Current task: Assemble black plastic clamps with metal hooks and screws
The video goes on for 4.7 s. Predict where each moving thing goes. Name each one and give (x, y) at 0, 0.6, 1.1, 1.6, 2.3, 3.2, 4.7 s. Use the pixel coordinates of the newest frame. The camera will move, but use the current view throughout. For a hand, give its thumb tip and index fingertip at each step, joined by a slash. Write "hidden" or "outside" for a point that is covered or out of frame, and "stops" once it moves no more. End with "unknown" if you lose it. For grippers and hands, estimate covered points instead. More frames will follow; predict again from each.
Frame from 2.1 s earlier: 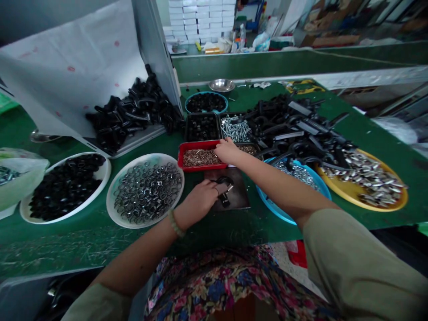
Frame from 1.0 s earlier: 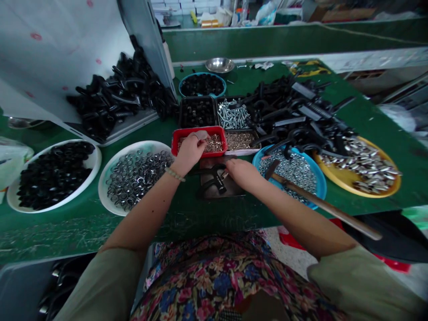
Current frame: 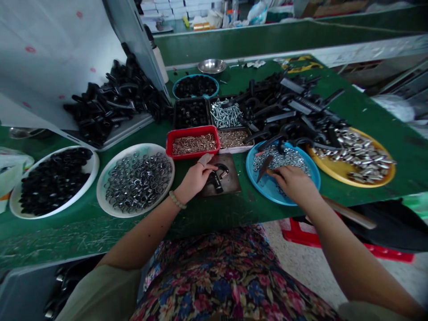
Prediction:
hammer with wooden handle: (301, 190) (254, 172) (227, 170) (276, 169) (263, 171) (263, 171) (243, 171)
left hand: (211, 170)/(217, 163) (214, 180)/(218, 174) (210, 184)/(208, 164) (215, 173)/(221, 172) (229, 134)/(229, 138) (215, 155)/(216, 158) (213, 184)/(216, 176)
right hand: (273, 174)/(273, 173) (252, 175)/(248, 171) (229, 176)/(228, 173) (258, 157)/(258, 153) (237, 137)/(236, 137) (220, 161)/(220, 162) (246, 178)/(240, 165)

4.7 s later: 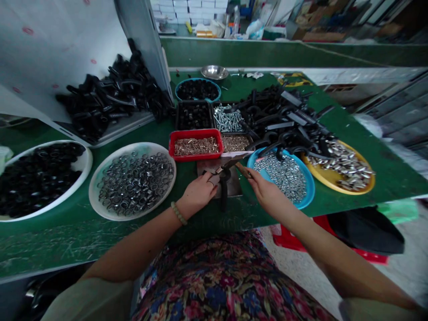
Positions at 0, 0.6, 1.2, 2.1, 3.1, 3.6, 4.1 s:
hammer with wooden handle: (249, 176) (253, 175) (272, 178) (264, 184) (251, 189) (273, 193) (297, 197)
left hand: (217, 188)/(220, 180) (214, 174)/(214, 165) (233, 143)/(234, 145) (224, 171)/(224, 171) (213, 196)/(215, 179) (179, 193)/(184, 181) (82, 167)/(79, 169)
right hand: (252, 183)/(245, 170) (247, 179)/(242, 166) (270, 180)/(266, 170) (265, 183)/(261, 173) (250, 194)/(245, 178) unknown

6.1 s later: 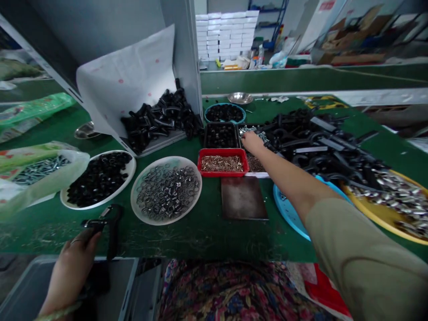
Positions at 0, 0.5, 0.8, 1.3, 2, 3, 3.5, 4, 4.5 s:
black two-handled clamp: (102, 228) (108, 220) stops
silver screw: hidden (251, 161) (278, 190) (274, 185) (259, 196) (237, 205) (260, 213) (378, 245) (306, 218)
small black plastic sleeve: hidden hidden hidden hidden (257, 192) (239, 207) (266, 221) (395, 251) (315, 232)
left hand: (100, 233)/(105, 232) (210, 146)/(212, 146) (227, 144)/(225, 142) (224, 141)/(225, 138) (264, 201)/(260, 186) (183, 182)/(187, 182) (258, 213)/(251, 193) (329, 233)/(338, 231) (304, 211)/(304, 205)
right hand: (242, 139)/(242, 139) (250, 161)/(250, 160) (278, 192)/(275, 188) (276, 187)/(273, 183) (257, 200)/(252, 193) (239, 208)/(237, 203) (268, 228)/(257, 214) (395, 257)/(396, 245) (319, 235)/(310, 225)

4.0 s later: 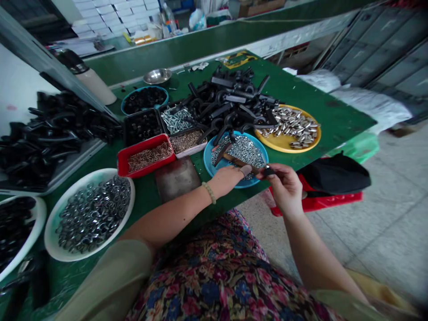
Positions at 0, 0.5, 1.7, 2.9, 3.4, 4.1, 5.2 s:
black clamp body with handle: hidden hidden hidden (147, 171) (161, 187) (157, 200) (177, 181)
silver screw: (260, 172) (213, 176) (171, 169) (171, 167) hidden hidden hidden
small black plastic sleeve: (268, 171) (221, 185) (179, 173) (174, 175) (180, 197) (173, 202) hidden
left hand: (243, 177)/(250, 171) (211, 171)/(212, 166) (123, 167)/(154, 164) (155, 169)/(153, 160) (170, 193)/(170, 178) (169, 206)/(165, 182) (184, 189)/(187, 170)
right hand: (268, 176)/(269, 167) (222, 186)/(218, 180) (176, 174)/(177, 172) (182, 181)/(169, 177) (183, 199)/(176, 197) (169, 204)/(175, 189) (154, 153)/(156, 153)

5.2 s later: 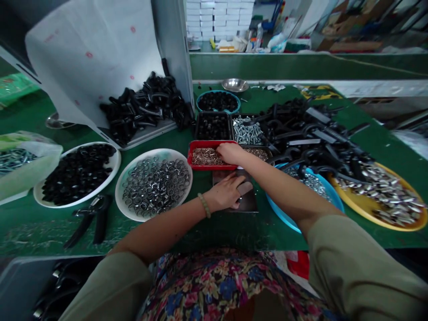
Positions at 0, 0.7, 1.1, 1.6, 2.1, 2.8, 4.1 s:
hammer with wooden handle: (327, 220) (327, 220) (327, 220) (319, 215) (271, 193) (354, 235) (354, 235)
black clamp body with handle: (235, 192) (237, 193) (236, 193) (237, 192) (237, 193) (231, 180) (243, 187)
left hand: (239, 203)/(251, 186) (240, 202)/(240, 184) (239, 202)/(238, 181) (239, 201)/(238, 182) (238, 201)/(242, 185) (257, 180)/(244, 168) (266, 195)/(257, 167)
right hand: (220, 155)/(219, 155) (246, 177)/(246, 178) (243, 185)/(242, 188) (303, 204)/(304, 198) (271, 199)/(267, 189) unknown

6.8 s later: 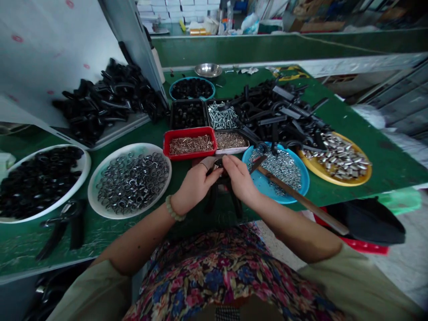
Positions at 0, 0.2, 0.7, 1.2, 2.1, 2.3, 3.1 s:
hammer with wooden handle: (293, 193) (293, 193) (293, 193) (293, 193) (280, 185) (277, 183) (238, 175)
black clamp body with handle: (217, 180) (203, 176) (208, 181) (208, 181) (213, 181) stops
left hand: (220, 171)/(222, 166) (208, 178)/(211, 166) (190, 140)/(193, 140) (193, 139)/(195, 137) (210, 172)/(217, 163) (210, 176)/(215, 175) (206, 186)/(210, 172)
right hand: (227, 154)/(222, 169) (208, 145)/(208, 150) (205, 144)/(205, 143) (225, 163)/(221, 164) (261, 178)/(264, 170) (269, 179)/(269, 171) (242, 180)/(237, 170)

